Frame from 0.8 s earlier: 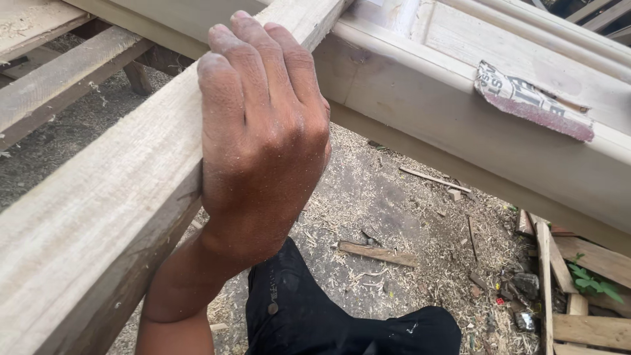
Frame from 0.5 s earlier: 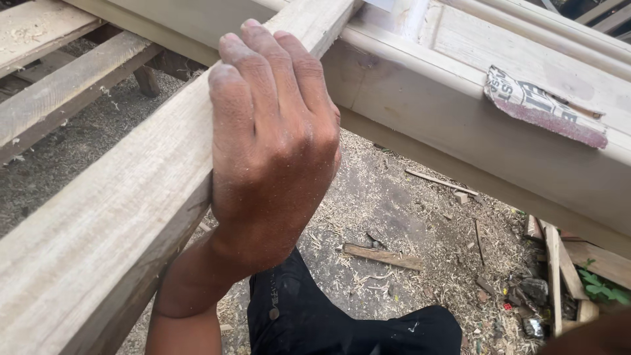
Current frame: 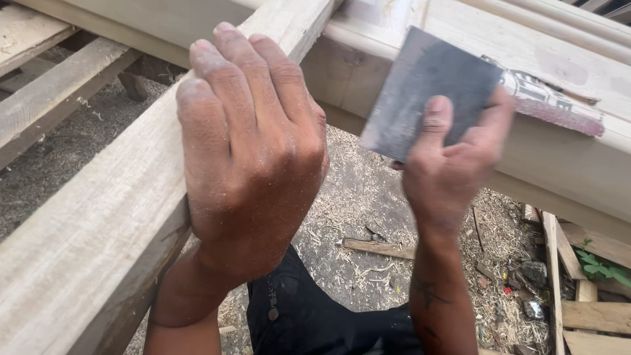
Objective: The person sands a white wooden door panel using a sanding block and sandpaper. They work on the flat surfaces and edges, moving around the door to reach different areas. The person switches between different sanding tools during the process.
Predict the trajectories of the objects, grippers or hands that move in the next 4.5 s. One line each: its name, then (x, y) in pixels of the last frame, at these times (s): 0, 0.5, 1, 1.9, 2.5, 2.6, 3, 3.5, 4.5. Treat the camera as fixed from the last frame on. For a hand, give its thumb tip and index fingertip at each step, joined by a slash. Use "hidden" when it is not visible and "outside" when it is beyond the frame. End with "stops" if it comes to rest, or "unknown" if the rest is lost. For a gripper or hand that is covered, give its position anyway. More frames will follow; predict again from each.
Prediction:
square gray metal scraper: (430, 97) (431, 84) (437, 86) (384, 67) (396, 89) (391, 77) (398, 68) (370, 52) (386, 48)
left hand: (250, 90)/(231, 47) (242, 91)/(233, 51) (242, 92)/(235, 55) (239, 97)/(231, 58) (239, 96)/(228, 54) (238, 98)/(229, 55) (236, 97)/(230, 55) (245, 91)/(233, 46) (265, 83)/(230, 32)
right hand: (445, 102)/(473, 81) (441, 90)/(470, 65) (436, 91)/(463, 71) (394, 64)/(425, 45) (402, 86)/(439, 51) (400, 82)/(450, 37) (406, 73)/(466, 30) (376, 64)/(440, 21) (384, 77)/(451, 42)

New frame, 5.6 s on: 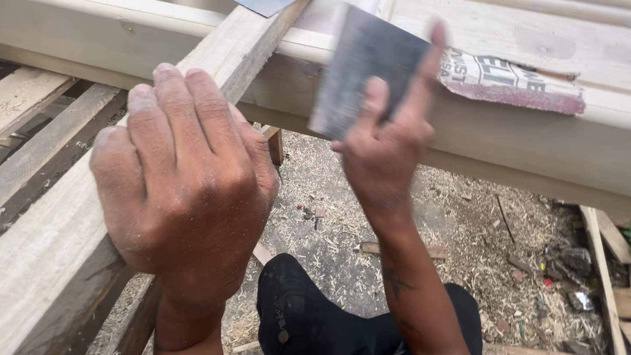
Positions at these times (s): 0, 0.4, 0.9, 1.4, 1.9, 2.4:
square gray metal scraper: (369, 75) (620, 63) (598, 41) stops
folded maroon sandpaper with printed backing: (511, 82) (511, 82) (499, 69) (452, 79) (413, 66) (380, 63)
left hand: (186, 137)/(174, 101) (172, 140)/(165, 106) (174, 136)/(159, 103) (188, 116)/(158, 85) (183, 133)/(163, 87) (330, 132)/(317, 81)
right hand: (366, 71)/(428, 15) (507, 115)/(561, 55) (506, 83)/(505, 47) (441, 103)/(461, 55) (348, 103)/(384, 18) (300, 94)/(306, 15)

